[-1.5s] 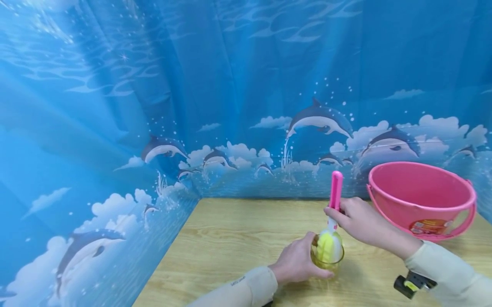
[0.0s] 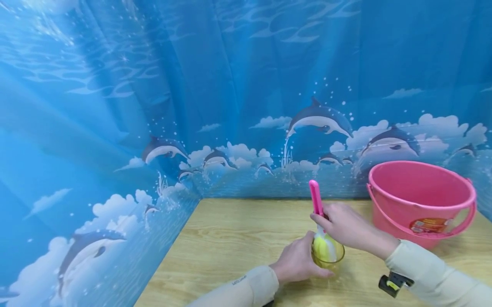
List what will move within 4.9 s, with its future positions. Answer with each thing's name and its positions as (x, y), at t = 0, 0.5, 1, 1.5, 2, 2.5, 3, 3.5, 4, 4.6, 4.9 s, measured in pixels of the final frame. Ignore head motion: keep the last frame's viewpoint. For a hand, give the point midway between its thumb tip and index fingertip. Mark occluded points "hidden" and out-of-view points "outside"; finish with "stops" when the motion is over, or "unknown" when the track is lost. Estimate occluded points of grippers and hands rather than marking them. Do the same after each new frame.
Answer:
pink-handled sponge brush: (321, 223) (322, 222) (322, 230) (329, 224) (328, 231) (331, 229) (327, 226) (332, 224) (324, 225) (332, 220) (332, 222)
right hand: (316, 222) (314, 221) (315, 233) (321, 228) (322, 235) (327, 233) (321, 228) (326, 227) (319, 226) (325, 221) (326, 223)

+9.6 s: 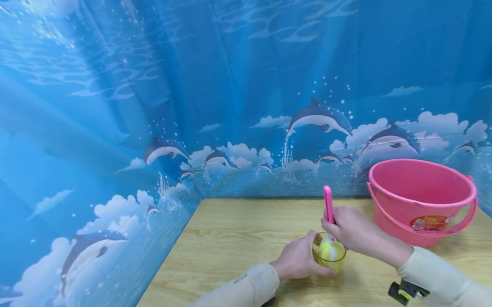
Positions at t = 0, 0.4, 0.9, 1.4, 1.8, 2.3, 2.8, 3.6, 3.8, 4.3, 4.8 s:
pink-handled sponge brush: (331, 224) (329, 223) (333, 221) (332, 220) (330, 221) (333, 218) (331, 221) (332, 221) (331, 226) (335, 230) (342, 228)
right hand: (325, 226) (324, 222) (327, 219) (326, 216) (325, 219) (324, 215) (323, 221) (323, 221) (322, 225) (327, 232) (333, 231)

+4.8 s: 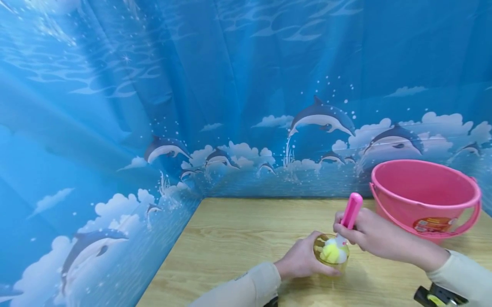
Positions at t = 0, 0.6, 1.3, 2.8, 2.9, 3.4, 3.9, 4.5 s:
pink-handled sponge brush: (344, 229) (343, 221) (338, 217) (340, 214) (340, 215) (342, 223) (346, 238) (345, 227)
right hand: (336, 232) (334, 221) (327, 218) (330, 213) (330, 213) (332, 223) (339, 242) (336, 230)

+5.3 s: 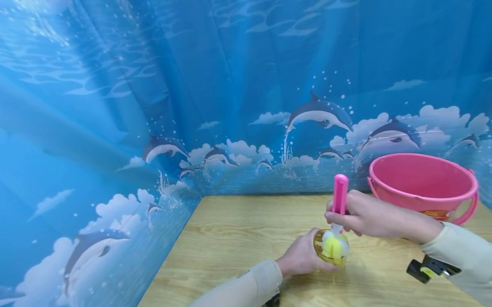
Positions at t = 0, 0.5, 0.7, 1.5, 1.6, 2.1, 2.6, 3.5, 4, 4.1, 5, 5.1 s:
pink-handled sponge brush: (337, 218) (337, 218) (337, 218) (338, 216) (338, 216) (338, 212) (336, 207) stops
right hand: (330, 223) (329, 222) (328, 222) (329, 219) (329, 219) (329, 217) (327, 211) stops

